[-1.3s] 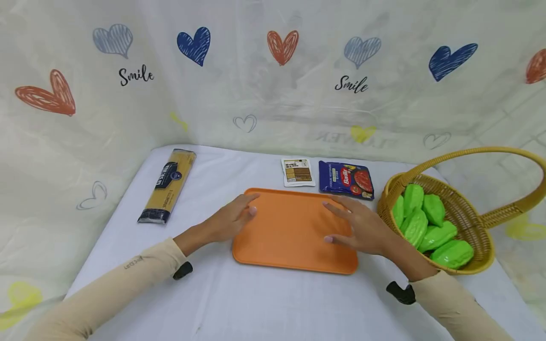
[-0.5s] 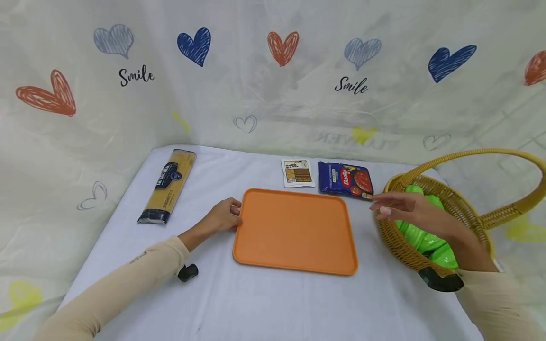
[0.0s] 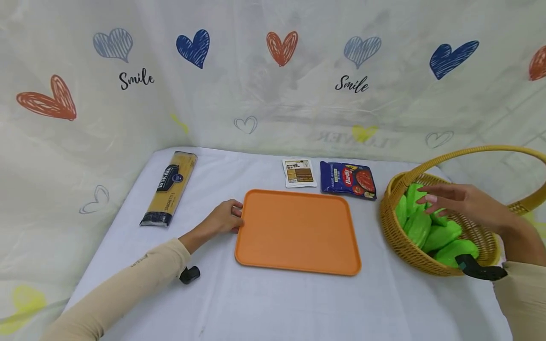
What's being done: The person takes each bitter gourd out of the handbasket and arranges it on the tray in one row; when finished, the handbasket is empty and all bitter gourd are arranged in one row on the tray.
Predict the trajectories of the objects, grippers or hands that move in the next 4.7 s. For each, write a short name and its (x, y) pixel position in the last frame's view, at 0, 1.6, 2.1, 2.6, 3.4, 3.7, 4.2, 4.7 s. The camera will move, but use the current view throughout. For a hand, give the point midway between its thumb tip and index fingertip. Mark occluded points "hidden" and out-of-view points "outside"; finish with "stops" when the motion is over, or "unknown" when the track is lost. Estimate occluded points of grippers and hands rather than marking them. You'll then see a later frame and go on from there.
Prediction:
green bitter gourd: (438, 214) hidden (438, 208) (438, 206) (438, 211) (431, 215) (424, 225) (410, 232)

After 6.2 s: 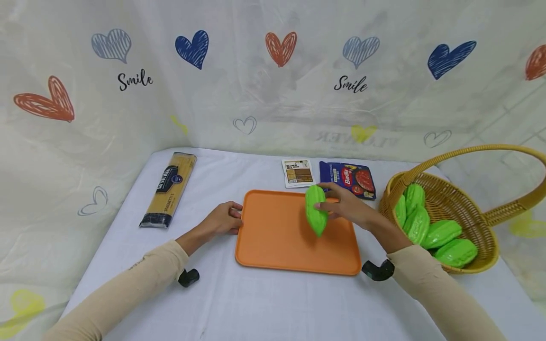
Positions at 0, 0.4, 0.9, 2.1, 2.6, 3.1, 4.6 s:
green bitter gourd: (317, 210) (302, 209) (289, 209) (263, 206) stops
right hand: (323, 195) (310, 195) (296, 195) (269, 190) (265, 191) (262, 192) (294, 190)

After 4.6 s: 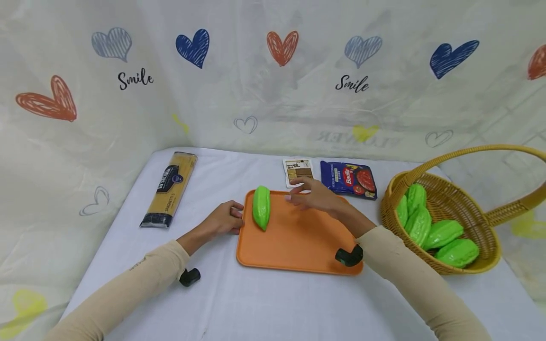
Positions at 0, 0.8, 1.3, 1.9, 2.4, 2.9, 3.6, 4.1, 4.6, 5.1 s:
green bitter gourd: hidden hidden (419, 230) (419, 230) (419, 230) (419, 230) (419, 230) (419, 230) (421, 226) (428, 211)
right hand: (295, 190) (363, 208) (422, 208) (434, 192) (427, 205) (424, 205) (427, 214) (425, 215) (429, 206) (449, 188)

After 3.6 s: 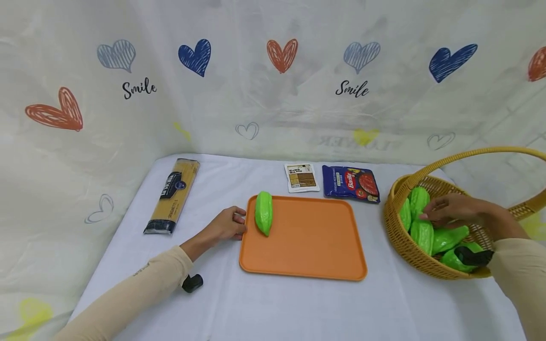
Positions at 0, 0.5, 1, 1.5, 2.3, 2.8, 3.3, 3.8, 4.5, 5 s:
green bitter gourd: (422, 236) (422, 233) (424, 229) (431, 214) (411, 230) (366, 236) (340, 234) (320, 230) (308, 222) (300, 224)
right hand: (430, 217) (428, 218) (432, 209) (452, 191) (428, 211) (381, 218) (356, 221) (335, 222) (319, 219) (310, 223)

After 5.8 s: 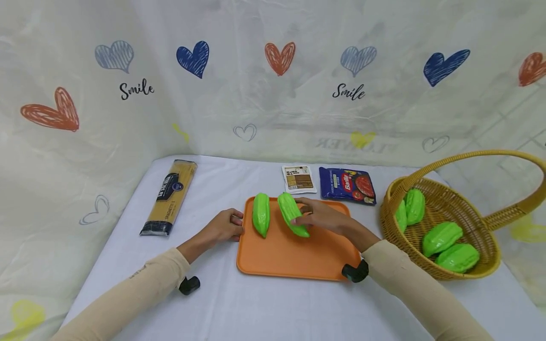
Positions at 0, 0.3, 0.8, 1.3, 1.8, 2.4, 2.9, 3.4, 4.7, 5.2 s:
green bitter gourd: (293, 215) (287, 215) (277, 216) (273, 214) stops
right hand: (297, 211) (293, 207) (285, 207) (282, 204) (279, 203) (283, 202) (304, 196) (348, 199) (431, 190) (433, 194)

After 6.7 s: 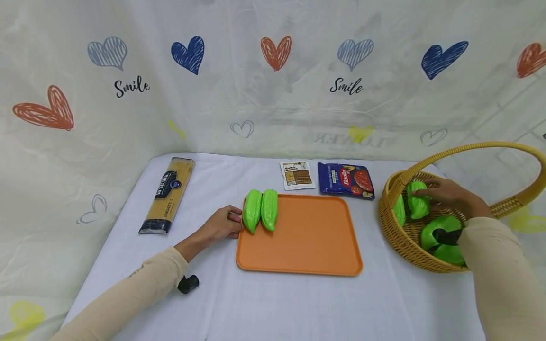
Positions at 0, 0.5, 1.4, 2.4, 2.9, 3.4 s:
green bitter gourd: (418, 200) (420, 201) (424, 202) (428, 219) (416, 224) (392, 221)

